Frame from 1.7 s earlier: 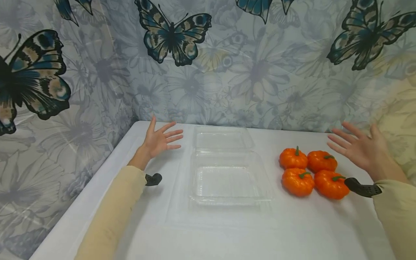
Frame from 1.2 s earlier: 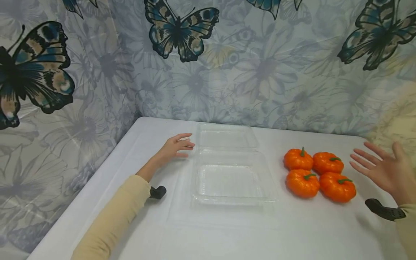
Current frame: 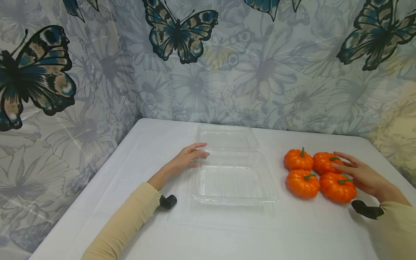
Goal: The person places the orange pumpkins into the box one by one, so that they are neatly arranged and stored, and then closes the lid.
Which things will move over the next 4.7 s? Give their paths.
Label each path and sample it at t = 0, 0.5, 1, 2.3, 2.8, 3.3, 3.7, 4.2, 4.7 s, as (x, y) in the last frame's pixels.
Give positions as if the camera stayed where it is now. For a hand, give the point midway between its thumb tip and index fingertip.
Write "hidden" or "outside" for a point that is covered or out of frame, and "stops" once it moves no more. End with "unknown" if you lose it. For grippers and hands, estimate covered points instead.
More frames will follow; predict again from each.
small orange pumpkin: (328, 163) (327, 163) (330, 163) (353, 136) (335, 134) (323, 128) (303, 128) (280, 129) (259, 137)
right hand: (340, 157) (337, 157) (343, 156) (368, 133) (353, 130) (339, 126) (317, 126) (294, 126) (269, 133)

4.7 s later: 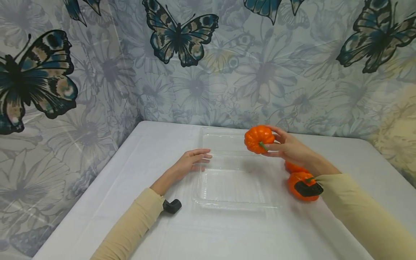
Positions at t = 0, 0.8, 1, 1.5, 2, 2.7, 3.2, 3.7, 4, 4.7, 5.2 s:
small orange pumpkin: (259, 139) (231, 155) (228, 156) (219, 162) (219, 166) (218, 167) (217, 166) stops
right hand: (270, 136) (240, 152) (236, 153) (228, 160) (227, 164) (227, 165) (227, 163) stops

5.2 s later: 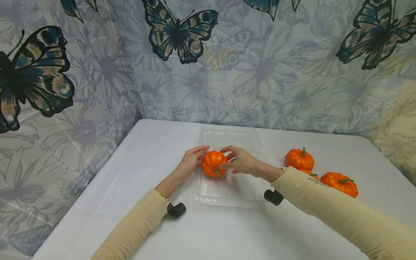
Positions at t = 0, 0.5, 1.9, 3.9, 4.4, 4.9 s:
right hand: (226, 160) (227, 160) (288, 120) (381, 156) (382, 167) unknown

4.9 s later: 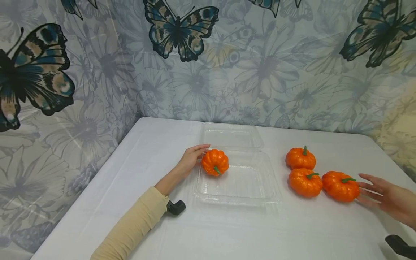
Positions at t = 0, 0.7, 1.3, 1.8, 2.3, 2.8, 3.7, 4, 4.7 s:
small orange pumpkin: (341, 186) (341, 187) (341, 188) (341, 190) (342, 185) (342, 178) (332, 165) (328, 163) (309, 159)

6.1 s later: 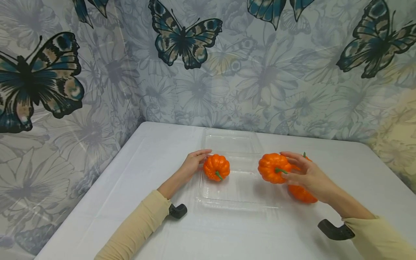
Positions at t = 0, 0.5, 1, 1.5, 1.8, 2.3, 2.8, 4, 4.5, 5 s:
small orange pumpkin: (275, 168) (264, 170) (253, 173) (241, 176) (232, 179) (228, 183) (223, 185) (218, 187) stops
right hand: (287, 164) (277, 167) (266, 170) (253, 173) (243, 176) (238, 180) (232, 181) (225, 185) (226, 183) (232, 170)

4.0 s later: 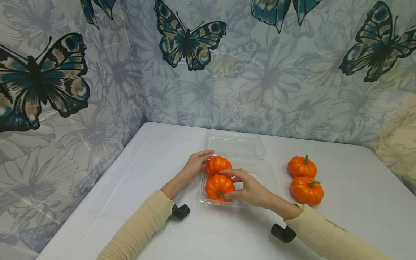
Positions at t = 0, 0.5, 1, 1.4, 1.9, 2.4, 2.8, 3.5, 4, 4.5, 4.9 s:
right hand: (228, 186) (228, 184) (235, 172) (241, 167) (258, 153) (275, 151) (294, 152) (327, 152) (342, 163) (340, 179) (326, 185)

